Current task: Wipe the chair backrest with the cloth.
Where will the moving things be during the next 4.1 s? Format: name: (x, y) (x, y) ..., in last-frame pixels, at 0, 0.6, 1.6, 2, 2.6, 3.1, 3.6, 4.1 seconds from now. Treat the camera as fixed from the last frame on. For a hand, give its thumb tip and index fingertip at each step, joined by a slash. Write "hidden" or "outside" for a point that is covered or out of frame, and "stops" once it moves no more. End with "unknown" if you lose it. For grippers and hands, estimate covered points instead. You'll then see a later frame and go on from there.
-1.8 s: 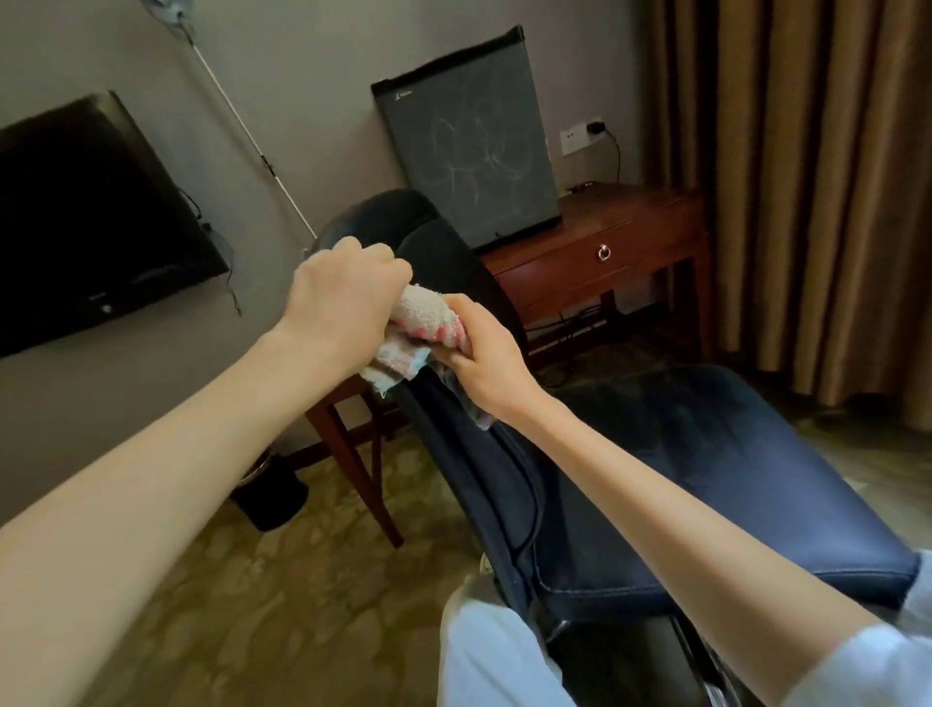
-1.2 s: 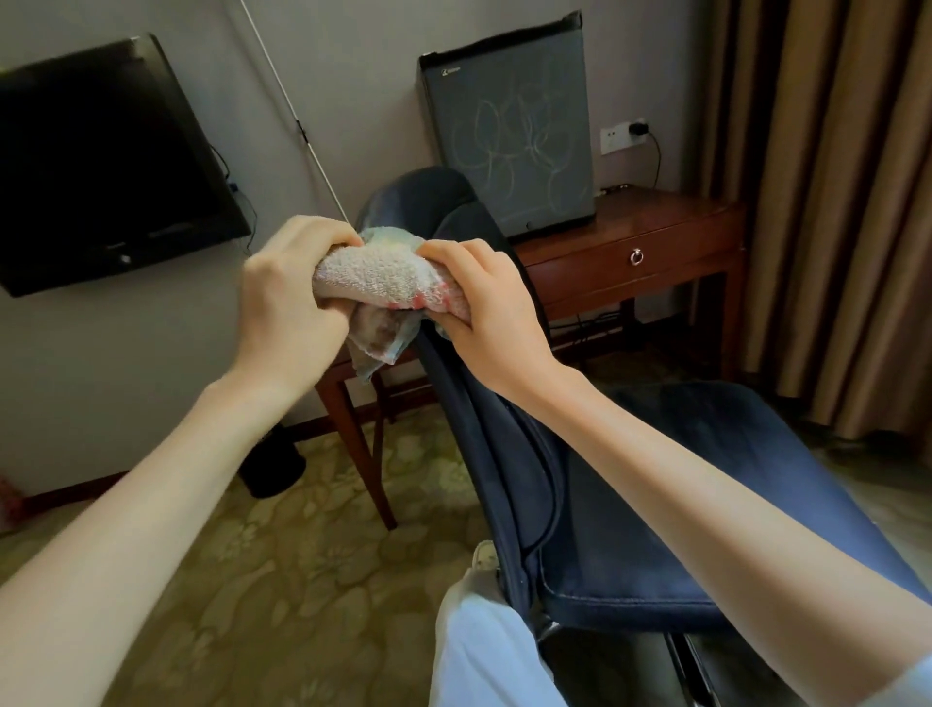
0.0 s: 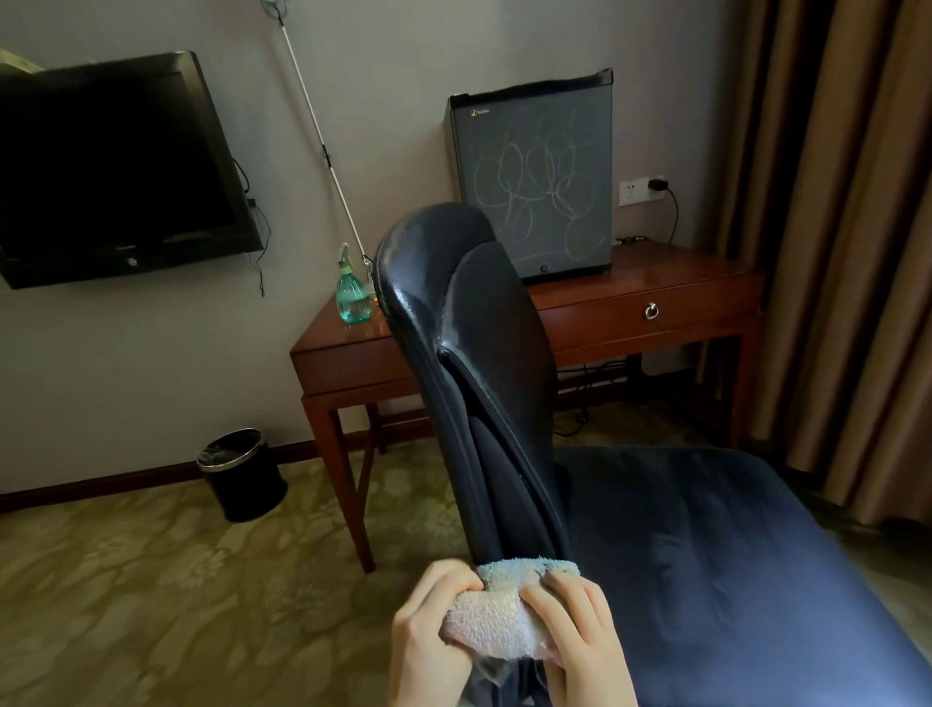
folded terry cloth: (502, 612) outside outside outside outside outside outside outside
black leather swivel chair: (517, 445) (587, 503) (835, 599) stops
left hand: (450, 618)/(479, 593) outside/(624, 706) outside outside outside outside (837, 512)/(886, 522) outside
right hand: (554, 618)/(527, 578) outside/(671, 679) outside outside outside outside outside outside

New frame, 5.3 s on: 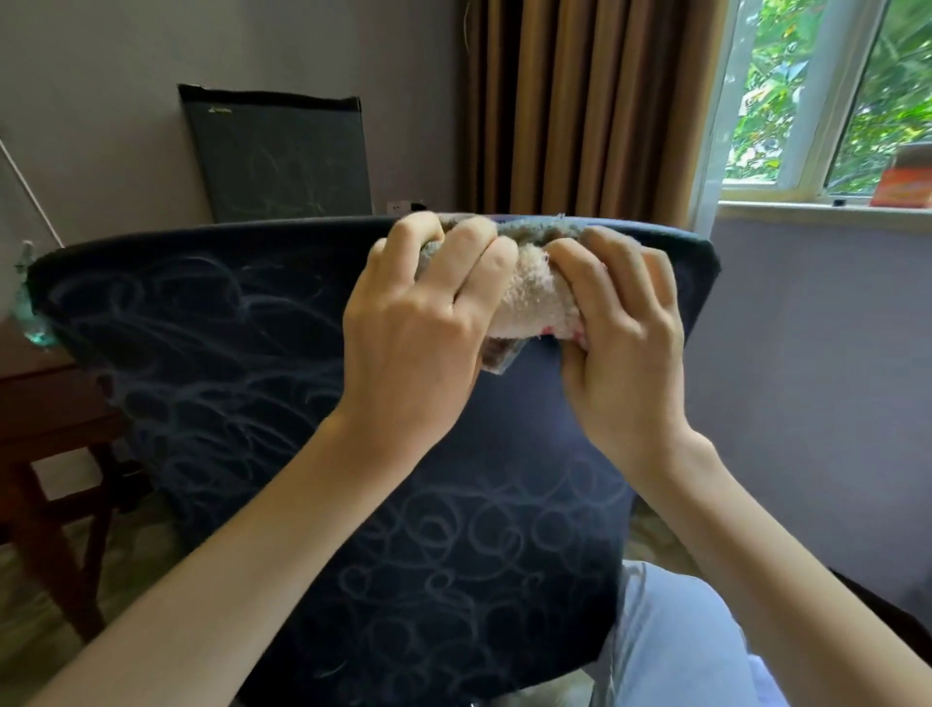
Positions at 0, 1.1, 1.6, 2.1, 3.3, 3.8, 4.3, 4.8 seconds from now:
folded terry cloth: (527, 289) (662, 354) (606, 497) (624, 368) (472, 461) (476, 596) (477, 428) (485, 598)
left hand: (471, 265)/(491, 241) (598, 335)/(619, 327) (563, 480)/(581, 475) (573, 339)/(595, 329) (429, 452)/(441, 424) (441, 590)/(455, 569) (432, 426)/(441, 394) (453, 593)/(463, 575)
right hand: (564, 305)/(561, 247) (672, 348)/(666, 317) (623, 510)/(611, 459) (639, 371)/(644, 330) (516, 472)/(493, 423) (503, 610)/(482, 564) (532, 444)/(501, 391) (519, 620)/(493, 566)

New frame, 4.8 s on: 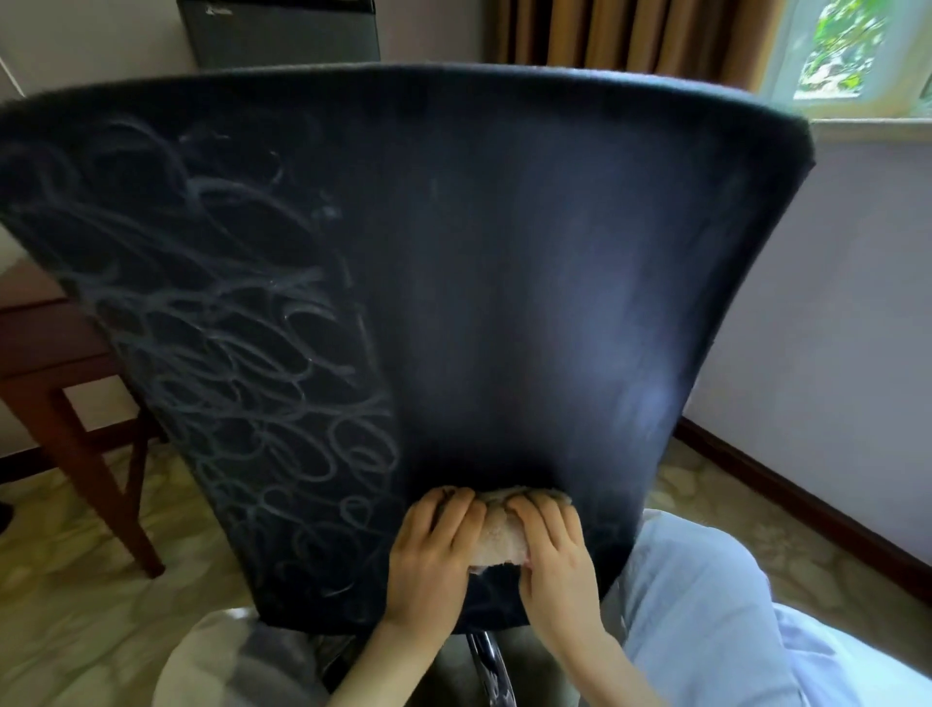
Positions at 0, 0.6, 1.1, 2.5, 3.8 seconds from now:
folded terry cloth: (499, 532) (651, 341) (597, 524) (583, 464) (608, 299)
left hand: (466, 525)/(478, 509) (589, 329)/(615, 311) (560, 512)/(574, 501) (534, 460)/(557, 434) (540, 286)/(571, 258)
right hand: (534, 555)/(509, 502) (678, 344)/(683, 296) (627, 535)/(602, 490) (641, 497)/(605, 432) (647, 315)/(641, 256)

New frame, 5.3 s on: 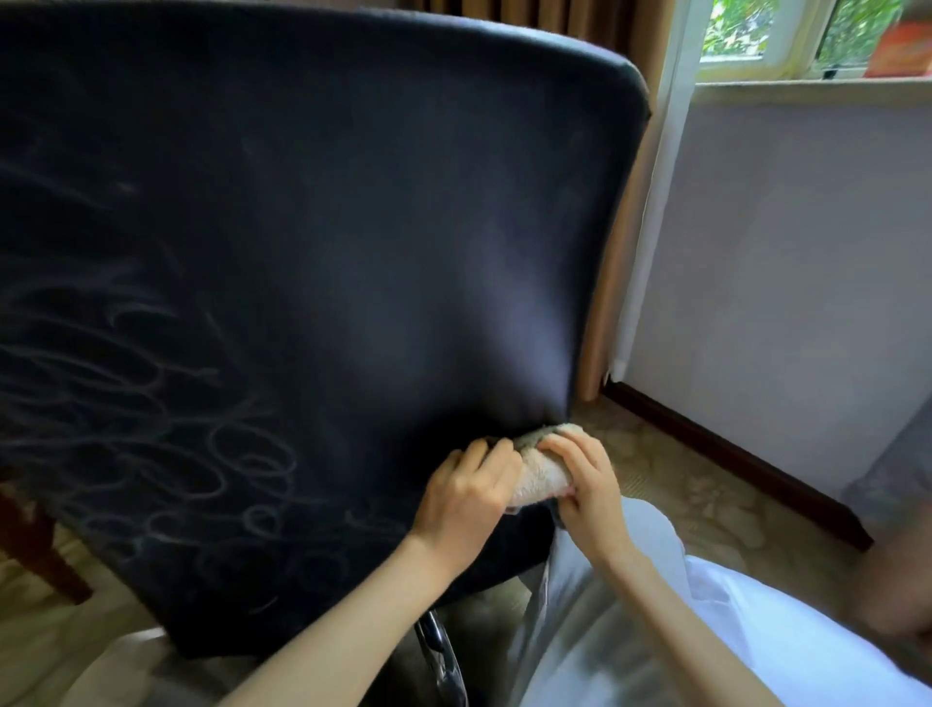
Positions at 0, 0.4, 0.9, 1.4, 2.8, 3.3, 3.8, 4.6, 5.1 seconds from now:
folded terry cloth: (539, 471) (489, 441) outside (338, 339) (245, 512) outside (288, 533) (221, 302) (373, 539)
left hand: (494, 461)/(507, 463) (435, 460)/(455, 436) outside (254, 327)/(281, 315) (193, 516)/(214, 483) outside (244, 530)/(266, 508) (123, 317)/(146, 255) (332, 539)/(346, 523)
right hand: (564, 483)/(540, 437) (532, 450)/(490, 399) (39, 168)/outside (413, 345)/(360, 293) (300, 515)/(263, 472) (80, 210)/outside (335, 534)/(304, 494) (309, 310)/(255, 241) (415, 555)/(385, 506)

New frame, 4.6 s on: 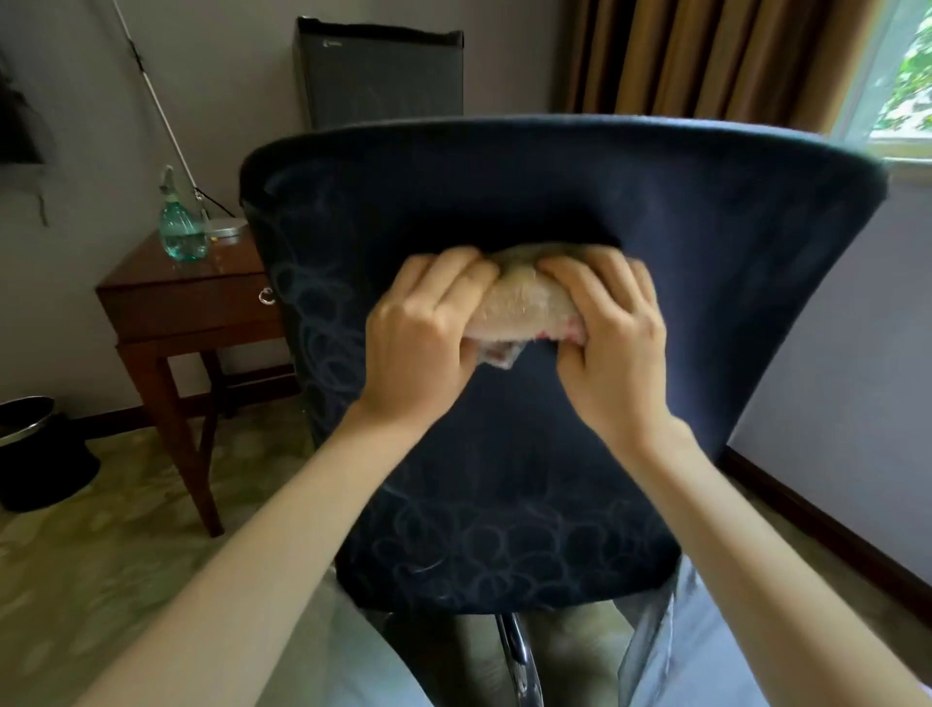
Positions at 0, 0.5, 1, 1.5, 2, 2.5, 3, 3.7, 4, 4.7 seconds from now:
folded terry cloth: (520, 303) (528, 523) (374, 227) (356, 402) (348, 433) (275, 333) (311, 482) (301, 388) (321, 484) (267, 243)
left hand: (462, 304)/(484, 265) (499, 513)/(508, 504) (312, 223)/(322, 173) (337, 402)/(340, 371) (330, 437)/(336, 402) (280, 321)/(266, 294) (315, 467)/(317, 446) (303, 366)/(301, 347) (326, 468)/(322, 446) (259, 214)/(248, 200)
right hand: (572, 318)/(552, 264) (557, 548)/(538, 497) (444, 241)/(420, 173) (403, 418)/(384, 368) (400, 448)/(368, 403) (313, 336)/(297, 303) (348, 491)/(333, 467) (352, 408)/(326, 361) (361, 488)/(342, 461) (334, 238)/(310, 207)

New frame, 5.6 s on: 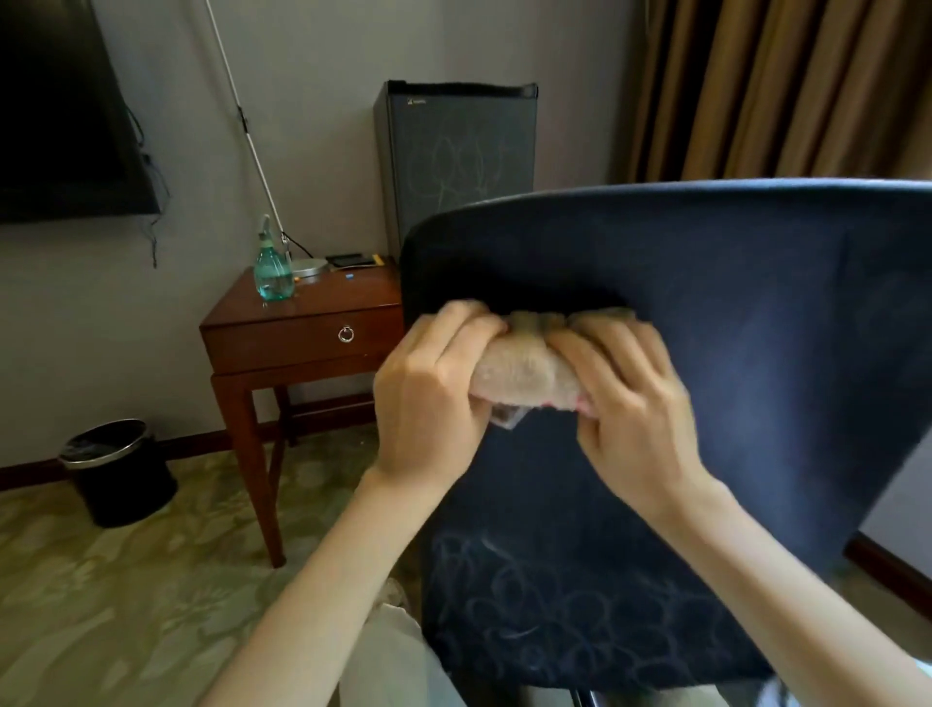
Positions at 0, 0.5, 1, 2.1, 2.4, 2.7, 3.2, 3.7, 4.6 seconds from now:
folded terry cloth: (521, 366) (564, 497) (593, 510) (606, 622) (622, 465) (603, 368) (648, 505) (634, 638) (482, 613)
left hand: (494, 358)/(499, 322) (523, 483)/(532, 466) (557, 492)/(567, 480) (572, 624)/(588, 600) (570, 451)/(582, 432) (540, 360)/(561, 334) (590, 484)/(606, 482) (592, 638)/(610, 625) (454, 608)/(465, 581)
right hand: (593, 370)/(559, 331) (606, 492)/(581, 460) (638, 513)/(604, 481) (635, 639)/(610, 598) (679, 477)/(647, 431) (669, 372)/(637, 330) (689, 485)/(659, 464) (670, 651)/(649, 606) (520, 612)/(503, 581)

